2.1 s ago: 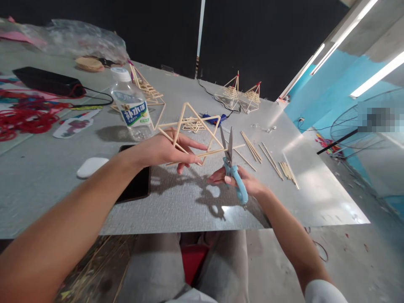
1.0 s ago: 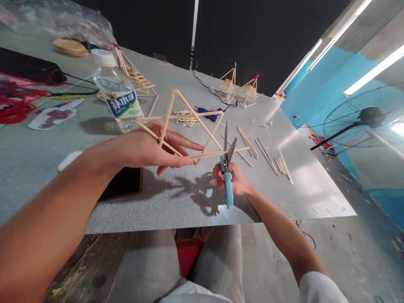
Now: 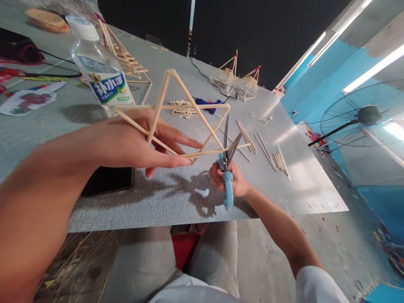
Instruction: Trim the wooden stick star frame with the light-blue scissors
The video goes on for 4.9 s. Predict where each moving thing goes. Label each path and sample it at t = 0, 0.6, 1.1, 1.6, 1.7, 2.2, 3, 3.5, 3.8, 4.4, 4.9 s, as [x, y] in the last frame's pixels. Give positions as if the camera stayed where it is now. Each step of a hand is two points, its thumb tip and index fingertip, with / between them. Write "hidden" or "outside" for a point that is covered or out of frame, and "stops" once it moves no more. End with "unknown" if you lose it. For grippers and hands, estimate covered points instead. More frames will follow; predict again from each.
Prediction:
light-blue scissors: [226, 167] [232, 160] [225, 170] [241, 166] [242, 166] [244, 169] [242, 169] [242, 170] [241, 167] stops
large wooden stick star frame: [177, 120] [198, 153] [198, 153] hidden hidden hidden hidden hidden hidden hidden hidden
long wooden stick: [211, 152] [206, 140] [216, 156] [239, 152] [243, 151] [242, 153] [241, 155] [246, 155] [243, 152] [246, 150] [248, 152]
left hand: [186, 159]/[189, 151] [189, 140]/[173, 147] [214, 158]/[209, 162] unknown
right hand: [205, 189]/[223, 178] [212, 174]/[227, 171] [211, 186]/[226, 177] [220, 177]/[235, 172] [219, 179]/[235, 174] [222, 190]/[230, 181] [218, 194]/[230, 182] [221, 188]/[234, 179] [220, 183]/[233, 175] [219, 187]/[232, 179] [219, 181]/[233, 174]

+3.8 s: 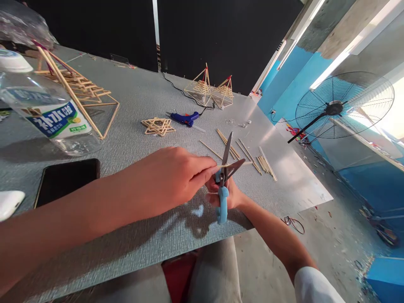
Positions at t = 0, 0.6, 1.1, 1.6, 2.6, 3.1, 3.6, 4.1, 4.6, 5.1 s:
left hand: [211, 169]/[208, 177] [186, 164]/[205, 168] [213, 169]/[211, 175] [196, 165]/[208, 165] [200, 168]/[202, 174] [213, 174]/[204, 188] [205, 167]/[206, 172] [216, 168]/[208, 185] [205, 170]/[201, 180] [199, 169]/[203, 178]
right hand: [203, 201]/[217, 190] [200, 207]/[215, 194] [201, 199]/[217, 188] [198, 211]/[214, 195] [197, 209]/[212, 195] [197, 201]/[213, 192] [200, 202]/[212, 191] [194, 199]/[211, 191] [194, 207]/[211, 193] [198, 203]/[213, 191]

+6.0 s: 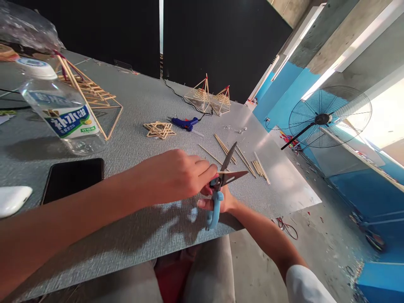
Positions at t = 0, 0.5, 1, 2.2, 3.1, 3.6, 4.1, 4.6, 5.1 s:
left hand: [200, 173]/[200, 181] [200, 168]/[202, 175] [213, 172]/[208, 187] [216, 173]/[206, 188] [211, 170]/[201, 182] [204, 172]/[200, 181] [200, 174]/[207, 175] [200, 173]/[202, 183] [201, 171]/[200, 174]
right hand: [191, 207]/[209, 192] [198, 201]/[210, 190] [191, 199]/[209, 190] [198, 198]/[212, 190] [198, 197]/[211, 187] [191, 204]/[208, 194] [197, 206]/[211, 193] [195, 209]/[211, 194] [197, 211]/[208, 195]

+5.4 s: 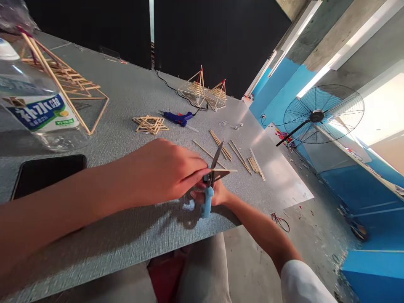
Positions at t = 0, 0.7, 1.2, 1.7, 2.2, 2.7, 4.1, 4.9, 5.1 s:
left hand: [202, 170]/[193, 178] [198, 178]/[204, 171] [203, 171]/[193, 186] [193, 172]/[207, 167] [203, 170]/[192, 183] [196, 165]/[200, 168] [197, 163]/[198, 171] [201, 166]/[196, 176] [192, 165]/[195, 170]
right hand: [188, 199]/[203, 187] [182, 221]/[197, 200] [186, 194]/[203, 186] [186, 204]/[201, 190] [186, 192]/[203, 185] [190, 196]/[204, 185] [188, 197]/[203, 188] [186, 196]/[202, 188] [185, 199]/[201, 190]

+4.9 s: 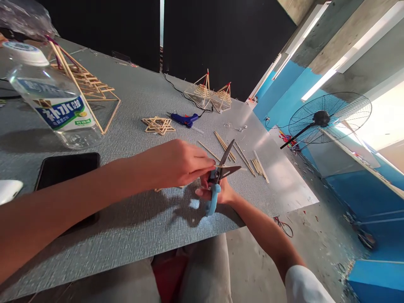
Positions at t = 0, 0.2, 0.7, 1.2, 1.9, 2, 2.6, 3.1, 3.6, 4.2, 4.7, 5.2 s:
light-blue scissors: [217, 178] [217, 180] [217, 181] [220, 178] [218, 181] [220, 177] [218, 180] [219, 182] [220, 177] [227, 168] [239, 190] [241, 184]
long wooden stick: [216, 166] [217, 168] [217, 171] [218, 165] [219, 172] [220, 164] [219, 170] [220, 172] [222, 167] [233, 148] [193, 106] [211, 95]
left hand: [208, 166]/[202, 176] [199, 165]/[201, 170] [213, 174]/[207, 185] [209, 164]/[205, 172] [208, 168]/[209, 171] [212, 165]/[208, 171] [207, 169]/[208, 170] [209, 170]/[211, 173] [218, 170]/[212, 180] [250, 145]/[195, 176] [210, 99]/[186, 129] [227, 103]/[225, 138]
right hand: [192, 195]/[207, 189] [191, 198]/[205, 190] [191, 192]/[209, 187] [198, 194]/[212, 187] [192, 196]/[207, 189] [196, 191]/[212, 185] [194, 194]/[206, 187] [192, 194]/[206, 189] [196, 189]/[211, 184] [212, 168]/[216, 175] [241, 197]/[241, 189] [240, 187]/[240, 179]

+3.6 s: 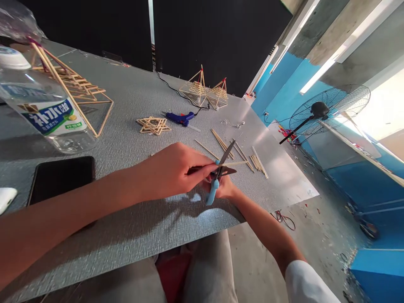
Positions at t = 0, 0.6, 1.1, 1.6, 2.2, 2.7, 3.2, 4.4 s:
light-blue scissors: [218, 175] [225, 165] [239, 186] [240, 180] [238, 173] [259, 188] stops
long wooden stick: [218, 165] [222, 145] [177, 102] [187, 88] [175, 95] [189, 114] [175, 116] [157, 144]
left hand: [214, 168]/[209, 179] [237, 141]/[186, 175] [195, 94]/[172, 127] unknown
right hand: [195, 187]/[209, 182] [210, 166]/[214, 173] [241, 193]/[241, 186] [240, 183]/[239, 176] [241, 183]/[245, 181] [220, 140]/[222, 165] unknown

